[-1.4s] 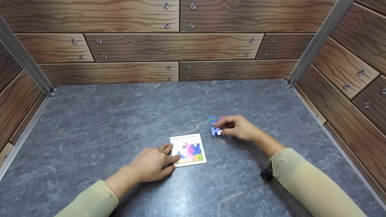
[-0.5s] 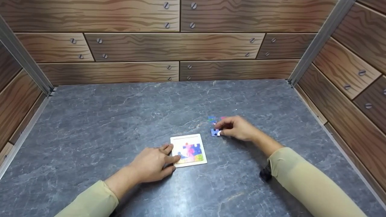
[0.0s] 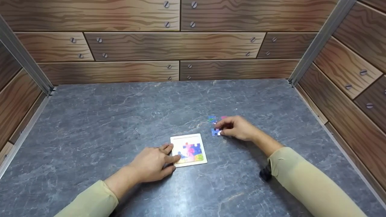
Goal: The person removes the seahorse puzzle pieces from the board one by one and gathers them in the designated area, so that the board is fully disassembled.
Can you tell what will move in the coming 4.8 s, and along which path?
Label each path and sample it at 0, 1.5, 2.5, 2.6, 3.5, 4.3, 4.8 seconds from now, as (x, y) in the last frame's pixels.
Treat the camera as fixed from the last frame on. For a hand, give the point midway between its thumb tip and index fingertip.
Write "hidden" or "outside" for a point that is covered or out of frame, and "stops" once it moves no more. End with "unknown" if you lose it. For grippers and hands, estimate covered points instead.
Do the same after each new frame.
right hand: (224, 133) (218, 131) (195, 147) stops

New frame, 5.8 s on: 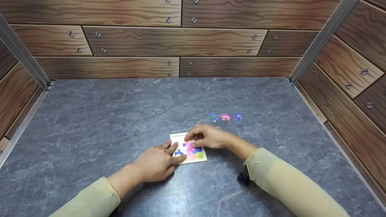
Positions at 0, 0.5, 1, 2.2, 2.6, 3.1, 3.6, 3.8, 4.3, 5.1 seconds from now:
pink puzzle piece with blue corner: (188, 146) (188, 146) (188, 146) (188, 145) (188, 145) (188, 145) (188, 146) (188, 146) (189, 143) (206, 132)
right hand: (194, 146) (194, 146) (194, 146) (194, 146) (194, 146) (194, 145) (194, 145) (194, 145) (195, 140) (211, 131)

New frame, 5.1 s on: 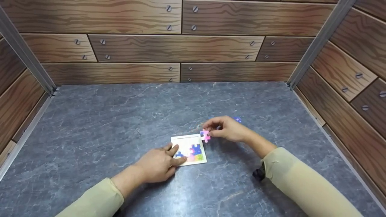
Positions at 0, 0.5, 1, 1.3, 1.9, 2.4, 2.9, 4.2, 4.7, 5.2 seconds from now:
pink puzzle piece with blue corner: (206, 135) (217, 131) (225, 131) (229, 131) stops
right hand: (211, 134) (223, 131) (231, 130) (234, 130) (235, 130) (235, 131) (235, 131) (236, 129) (224, 130) (207, 140)

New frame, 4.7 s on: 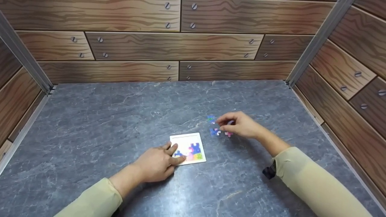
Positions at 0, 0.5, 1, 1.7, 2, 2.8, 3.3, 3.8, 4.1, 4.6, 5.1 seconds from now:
left hand: (188, 163) (188, 162) (188, 162) (196, 162) stops
right hand: (224, 128) (206, 139) (198, 147) stops

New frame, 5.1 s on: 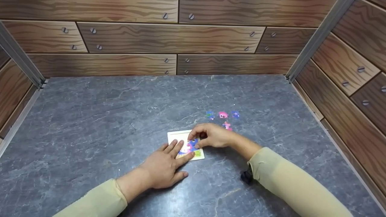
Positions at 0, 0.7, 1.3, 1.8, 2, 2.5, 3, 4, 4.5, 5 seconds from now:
blue puzzle piece with pink tab: (193, 143) (193, 144) (193, 143) (193, 142) (193, 140) (195, 139) (195, 138) (211, 126) (228, 120) (237, 121)
right hand: (198, 146) (197, 144) (199, 146) (199, 144) (199, 143) (201, 141) (202, 140) (219, 129) (236, 123) (244, 123)

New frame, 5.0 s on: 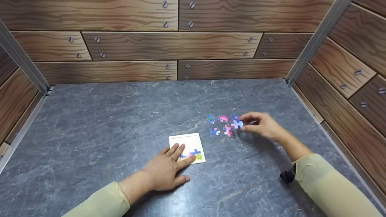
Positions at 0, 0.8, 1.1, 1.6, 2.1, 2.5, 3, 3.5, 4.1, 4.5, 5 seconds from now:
right hand: (244, 127) (245, 131) (245, 131) (246, 132) (246, 131) (246, 131) (246, 130) (244, 124) (209, 138) (193, 149) (191, 154)

